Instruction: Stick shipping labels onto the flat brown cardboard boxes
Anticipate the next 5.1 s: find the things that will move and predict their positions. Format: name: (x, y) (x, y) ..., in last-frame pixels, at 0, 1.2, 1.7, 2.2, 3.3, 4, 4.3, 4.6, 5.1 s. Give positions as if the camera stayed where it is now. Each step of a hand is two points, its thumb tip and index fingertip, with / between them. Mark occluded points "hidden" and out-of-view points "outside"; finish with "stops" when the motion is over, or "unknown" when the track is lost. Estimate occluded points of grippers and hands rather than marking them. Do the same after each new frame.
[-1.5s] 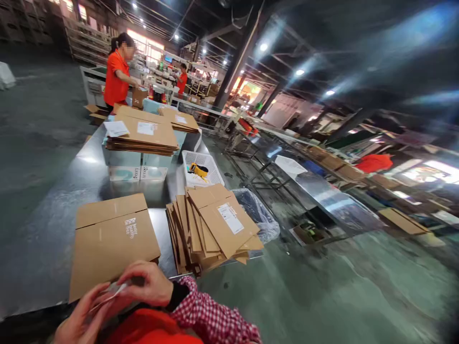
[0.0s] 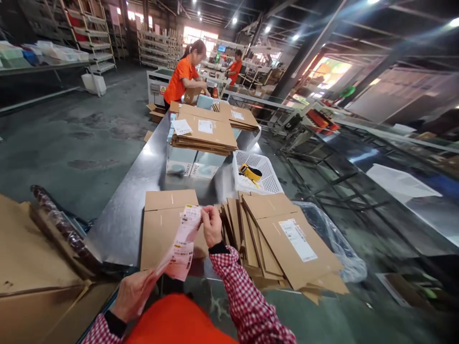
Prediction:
strip of shipping labels on backing paper: (164, 268) hidden (187, 292) (164, 286) (174, 273) (164, 272) (165, 276) (166, 280) (201, 306)
flat brown cardboard box: (169, 227) (168, 230) (261, 225) (278, 239) (278, 239) (278, 239) (278, 239) (278, 239) hidden
flat brown cardboard box: hidden hidden (173, 228) (173, 228) (173, 228) (173, 228) (168, 232) (187, 231) (275, 240)
white shipping label: (189, 225) (175, 229) (274, 229) (282, 241) (282, 241) (282, 241) (282, 241) (282, 241) hidden
white shipping label: hidden hidden hidden hidden (196, 229) (179, 227) (174, 234) (195, 231) (280, 246)
right hand: (203, 212)/(201, 213) (201, 229)/(205, 224) (306, 228)/(304, 221) (186, 296)/(183, 292) (203, 218)/(200, 216) (169, 235)/(171, 220) (200, 234)/(203, 227) (230, 232)/(230, 223) (253, 290)/(235, 244)

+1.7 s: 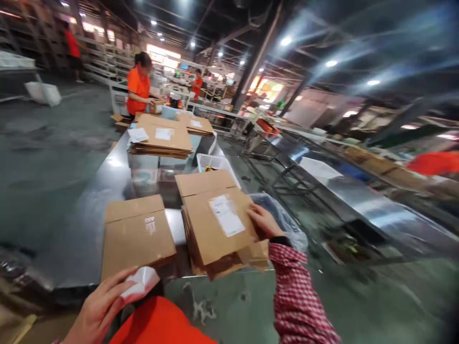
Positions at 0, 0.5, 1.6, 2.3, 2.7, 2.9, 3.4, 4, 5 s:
strip of shipping labels on backing paper: (140, 284) (118, 286) (135, 275) (127, 279) (127, 282) (126, 284) (144, 284) (122, 293) (125, 291)
flat brown cardboard box: (217, 214) (229, 222) (229, 222) (229, 222) (229, 222) (229, 222) hidden hidden hidden
flat brown cardboard box: (136, 236) (136, 236) (136, 236) (136, 236) (133, 240) (151, 233) (228, 225) stops
white shipping label: (227, 215) (233, 224) (233, 224) (233, 224) (233, 224) (233, 224) hidden hidden hidden
white shipping label: hidden hidden (160, 229) (146, 233) (141, 241) (161, 232) (231, 228) stops
left hand: (124, 296)/(138, 284) (101, 284)/(100, 259) (113, 285)/(119, 280) (117, 283)/(125, 278) unknown
right hand: (243, 207)/(243, 203) (141, 289)/(141, 288) (161, 215)/(160, 215) (131, 240)/(135, 225) (164, 234)/(167, 226) (188, 224)/(189, 216) (196, 262)/(187, 231) (139, 285)/(139, 284) (137, 270)/(132, 274)

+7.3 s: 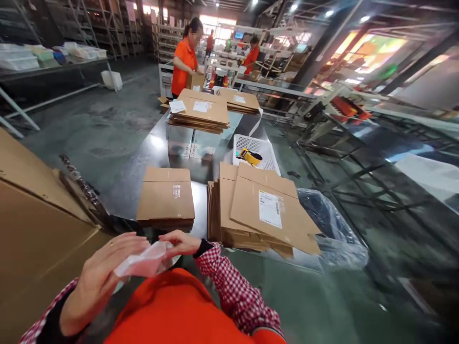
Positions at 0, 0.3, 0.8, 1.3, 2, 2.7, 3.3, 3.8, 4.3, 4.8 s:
strip of shipping labels on backing paper: (146, 261) (147, 253) (143, 245) (141, 239) (155, 225) (158, 230) (158, 229) (154, 223) (147, 246) (146, 228)
flat brown cardboard box: (166, 194) (166, 194) (166, 194) (166, 194) (166, 194) (166, 194) (169, 195) (247, 180) (269, 204) (269, 204)
white shipping label: hidden hidden hidden hidden (173, 216) (178, 199) (178, 200) (259, 186) (276, 207) (276, 207)
left hand: (124, 256)/(141, 243) (122, 254)/(115, 227) unknown
right hand: (164, 260)/(159, 254) (154, 247)/(150, 247) unknown

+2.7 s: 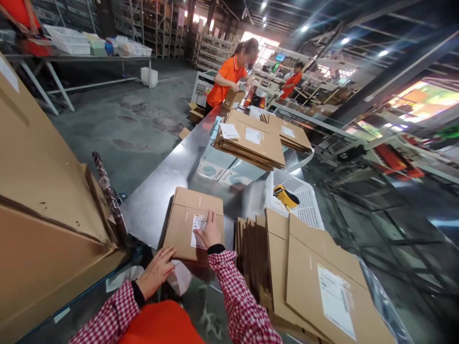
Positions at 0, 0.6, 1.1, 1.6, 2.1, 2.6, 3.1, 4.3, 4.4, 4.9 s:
strip of shipping labels on backing paper: (179, 277) (179, 276) (200, 309) outside (189, 314) (189, 283) hidden hidden (179, 288) outside
flat brown cardboard box: (194, 225) (194, 227) (305, 249) (333, 293) (333, 293) (333, 293) (333, 293) (333, 293) (333, 293) hidden
flat brown cardboard box: hidden hidden (193, 229) (193, 229) (193, 229) (193, 229) (193, 229) (197, 227) (237, 232) (334, 287)
white shipping label: (200, 231) (200, 232) (320, 261) (344, 301) (344, 301) (344, 301) (344, 301) (344, 301) (344, 301) hidden
white shipping label: hidden hidden hidden hidden hidden hidden (209, 231) (198, 230) (241, 237) (345, 297)
left hand: (173, 268)/(173, 271) (171, 264)/(171, 267) (186, 312)/(195, 304) outside (195, 326)/(189, 304) (187, 282)/(187, 265) unknown
right hand: (195, 230)/(205, 215) (223, 237)/(222, 235) (375, 296)/(367, 277) outside (199, 318)/(198, 308) (200, 284)/(197, 286) (217, 222)/(219, 218) (233, 243)/(238, 228) (295, 265)/(298, 246) outside/(224, 305)

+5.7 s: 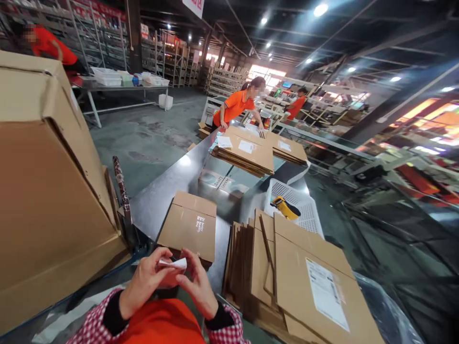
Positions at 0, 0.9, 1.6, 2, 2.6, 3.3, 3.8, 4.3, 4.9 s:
strip of shipping labels on backing paper: (174, 265) (176, 247) (175, 264) (177, 264) (174, 273) (174, 275) (179, 258) (172, 266) (172, 259)
flat brown cardboard box: (189, 226) (189, 226) (189, 226) (188, 222) (238, 242) (306, 269) stops
white shipping label: hidden (203, 234) (196, 227) (192, 232) (235, 248) (311, 276) stops
white shipping label: hidden hidden hidden hidden hidden hidden hidden (210, 223) (192, 221)
left hand: (175, 266)/(173, 259) (166, 245)/(168, 249) (161, 252)/(162, 257) (162, 249)/(163, 255) (171, 252)/(180, 249) (172, 283)/(172, 256) (177, 256)/(177, 248) (164, 253)/(164, 259) (166, 254)/(168, 256)
right hand: (177, 276)/(179, 254) (212, 218)/(210, 221) (186, 227)/(191, 216) (211, 233)/(215, 231) unknown

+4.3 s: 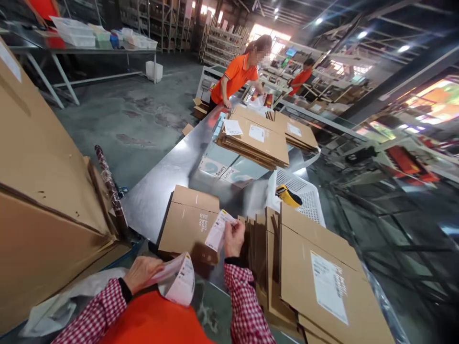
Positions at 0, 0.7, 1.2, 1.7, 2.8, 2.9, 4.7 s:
strip of shipping labels on backing paper: (176, 279) (175, 267) (182, 269) (193, 272) outside outside (181, 290)
flat brown cardboard box: (189, 225) (189, 225) (191, 223) hidden (320, 278) stops
white shipping label: (219, 230) (197, 226) (194, 224) hidden (330, 290) stops
right hand: (224, 224)/(225, 222) (188, 225)/(194, 214) (216, 234)/(222, 225) unknown

